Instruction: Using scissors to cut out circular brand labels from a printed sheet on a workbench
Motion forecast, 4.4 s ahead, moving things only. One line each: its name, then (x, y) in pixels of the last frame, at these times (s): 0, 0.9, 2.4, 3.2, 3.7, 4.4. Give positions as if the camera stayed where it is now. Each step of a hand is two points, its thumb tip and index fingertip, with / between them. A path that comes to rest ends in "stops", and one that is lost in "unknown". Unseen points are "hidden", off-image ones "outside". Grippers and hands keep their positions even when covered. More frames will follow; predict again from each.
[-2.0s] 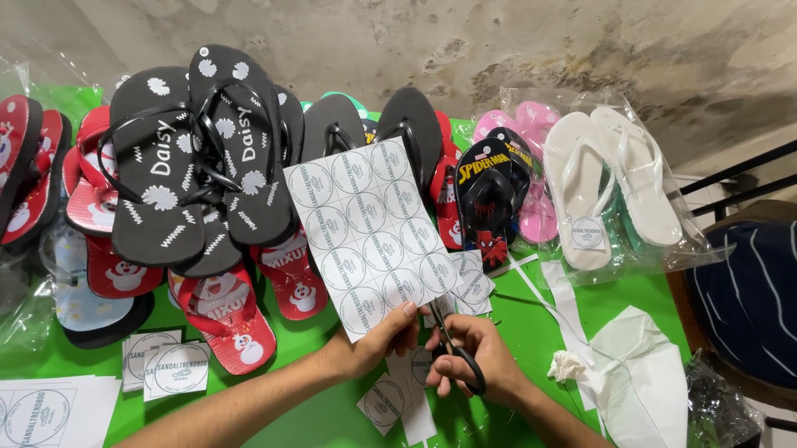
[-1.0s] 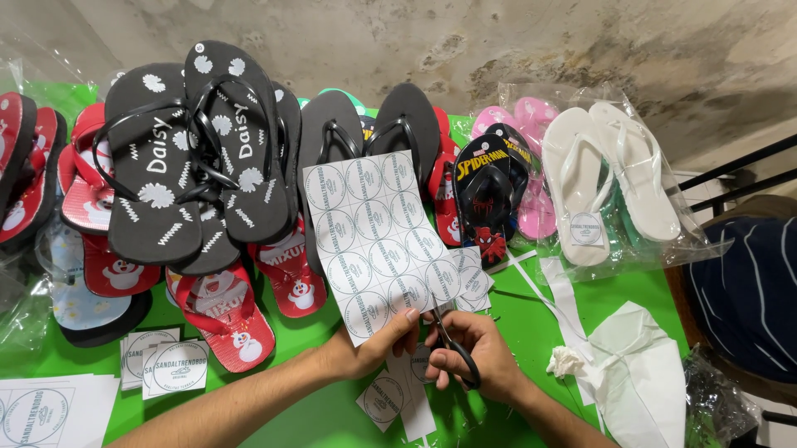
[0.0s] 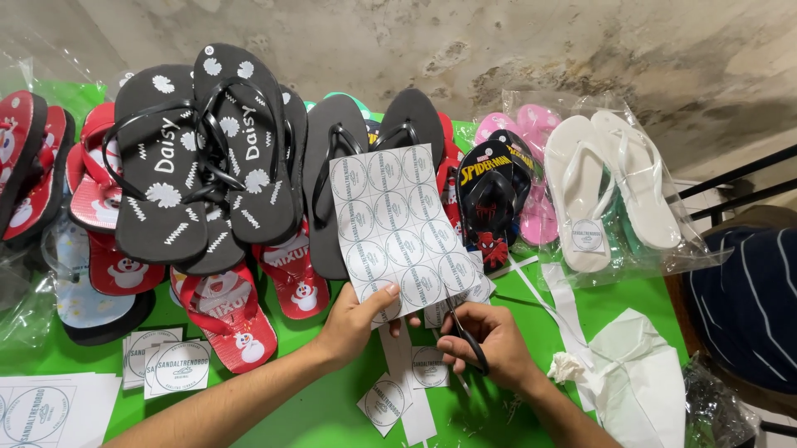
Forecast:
left hand: (398, 285)/(416, 304) (398, 283)/(420, 297) (402, 291)/(405, 320) (404, 294)/(402, 329) stops

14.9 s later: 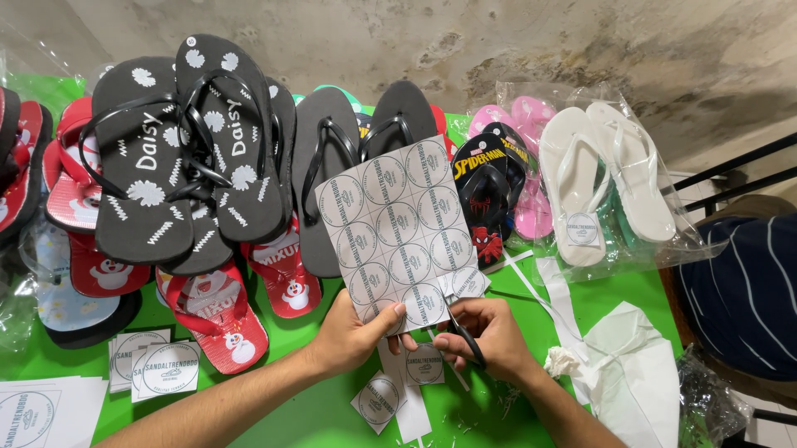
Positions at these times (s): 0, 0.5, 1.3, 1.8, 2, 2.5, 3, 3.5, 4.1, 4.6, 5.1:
printed sheet of circular labels: (396, 234) (394, 235) (407, 252) (410, 255) (410, 255) (408, 253) (408, 253) (407, 253) (407, 252) stops
black-handled scissors: (457, 326) (457, 328) (465, 338) stops
left hand: (405, 305)/(412, 317) (405, 308)/(409, 310) (414, 325)/(418, 318) (416, 327)/(405, 343) (416, 326)/(413, 336) (416, 326)/(411, 330) (416, 326)/(414, 324) (415, 325)/(419, 318) (415, 324)/(418, 321) (407, 325)/(413, 319) (397, 302)/(408, 289)
right hand: (433, 342)/(450, 336) (432, 344)/(450, 336) (436, 350)/(439, 329) (435, 341)/(438, 330) (432, 342)/(437, 328) (436, 343)/(439, 322) stops

